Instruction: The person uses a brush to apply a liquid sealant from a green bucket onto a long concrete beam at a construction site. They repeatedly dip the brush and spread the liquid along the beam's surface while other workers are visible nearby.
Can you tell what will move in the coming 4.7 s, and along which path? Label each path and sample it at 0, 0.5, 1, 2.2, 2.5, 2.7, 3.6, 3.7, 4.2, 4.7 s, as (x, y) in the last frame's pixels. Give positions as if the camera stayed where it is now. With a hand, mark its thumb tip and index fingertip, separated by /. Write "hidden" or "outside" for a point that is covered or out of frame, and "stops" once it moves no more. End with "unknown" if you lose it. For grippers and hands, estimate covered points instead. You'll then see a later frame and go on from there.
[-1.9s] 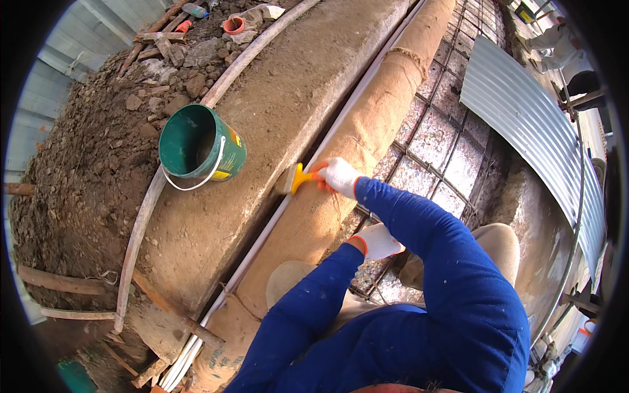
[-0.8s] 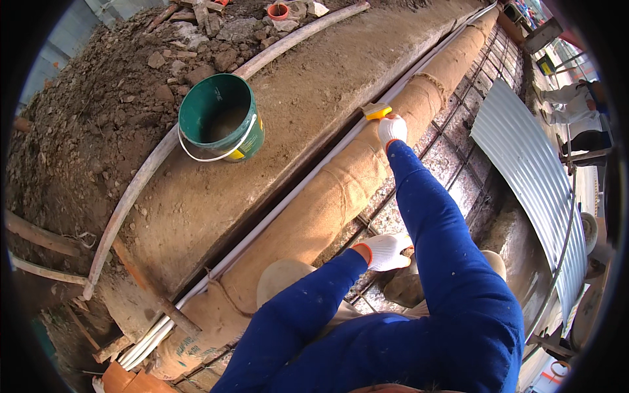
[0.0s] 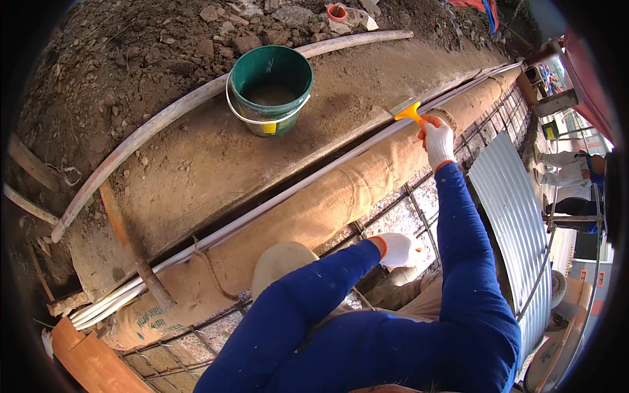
yellow-handled paintbrush: (409, 111) (303, 63) (266, 89) (408, 107) (418, 125) (362, 146) (390, 128) (414, 116) (371, 140) (373, 135)
left hand: (410, 263)/(418, 253) (414, 260)/(417, 255) (398, 255)/(400, 250) (399, 259)/(399, 251) (383, 215)/(379, 207) (365, 194)/(360, 193) stops
right hand: (421, 121)/(419, 117) (336, 65)/(325, 55) (270, 90)/(275, 87) (420, 132)/(417, 125) (414, 136)/(414, 132) (373, 159)/(371, 154) (402, 133)/(397, 131) (426, 121)/(421, 120) (387, 136)/(382, 138) (382, 140)/(379, 140)

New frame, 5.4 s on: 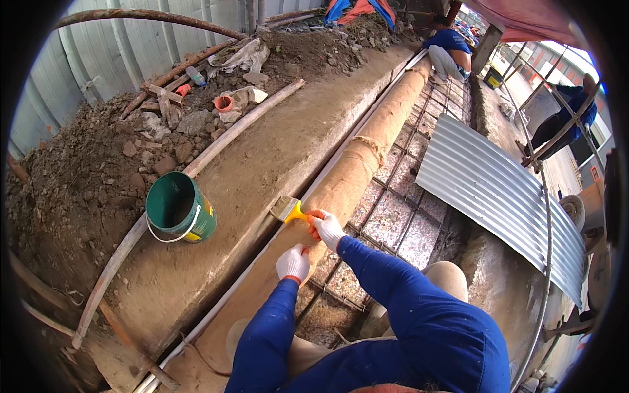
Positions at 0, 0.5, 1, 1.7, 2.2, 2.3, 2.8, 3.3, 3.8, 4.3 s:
left hand: (307, 251)/(304, 251) (323, 264)/(319, 255) (323, 262)/(320, 251) (325, 263)/(324, 252) (324, 264)/(323, 253) (324, 264)/(323, 253) (323, 267)/(323, 254) (323, 266)/(322, 254) (323, 268)/(321, 261) (321, 267)/(320, 259)

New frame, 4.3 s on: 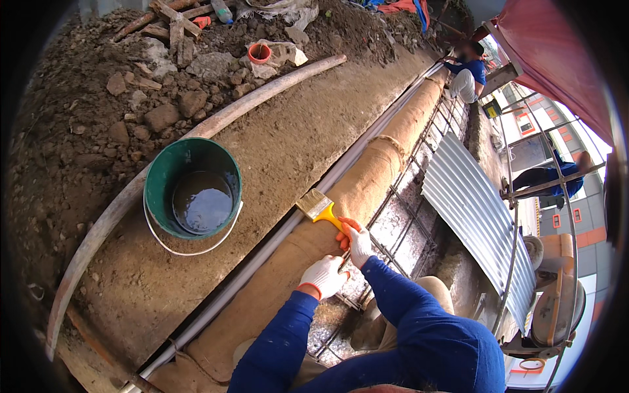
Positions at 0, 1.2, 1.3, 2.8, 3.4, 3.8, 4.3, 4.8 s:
yellow-handled paintbrush: (322, 210) (322, 210) (321, 210) (326, 194) (314, 184) (312, 181) (316, 181) (320, 183)
left hand: (348, 274)/(341, 263) (351, 276)/(345, 263) (352, 277)/(345, 264) (355, 264)/(347, 260) (353, 250)/(346, 250) stops
right hand: (345, 225)/(339, 220) (343, 224)/(337, 218) (344, 224)/(337, 218) (351, 214)/(344, 205) (344, 203)/(336, 194) (343, 200)/(335, 192) (347, 200)/(337, 191) (348, 203)/(339, 192)

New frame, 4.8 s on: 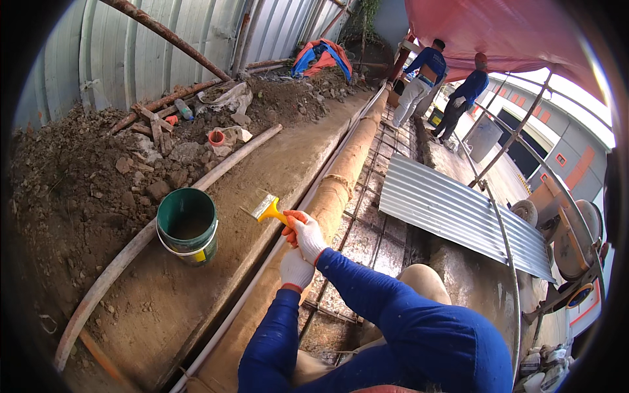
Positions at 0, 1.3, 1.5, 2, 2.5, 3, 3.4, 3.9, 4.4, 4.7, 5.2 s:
yellow-handled paintbrush: (268, 209) (266, 207) (265, 203) (262, 201) (262, 201) (260, 201) (258, 201) (259, 202) (259, 201) (256, 202) (234, 189)
left hand: (312, 256)/(308, 256) (309, 254)/(305, 256) (309, 252)/(306, 251) (309, 249)/(306, 247) (309, 250)/(305, 247) (308, 249)/(303, 246) (308, 248)/(303, 245) (308, 249)/(304, 246) (308, 248)/(305, 246) (307, 249)/(303, 247) (302, 242)/(301, 241)
right hand: (291, 217)/(285, 213) (289, 216)/(283, 213) (289, 213)/(283, 210) (288, 211)/(281, 208) (288, 211)/(281, 207) (286, 210)/(279, 207) (284, 210)/(278, 206) (284, 210)/(278, 207) (285, 210)/(278, 206) (282, 212)/(276, 207) (267, 199)/(259, 192)

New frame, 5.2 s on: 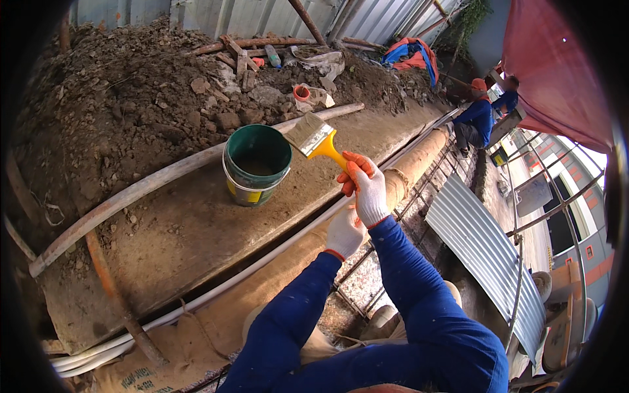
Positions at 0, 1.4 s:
yellow-handled paintbrush: (320, 142) (244, 167)
right hand: (350, 164)/(344, 155) (254, 165)/(247, 163)

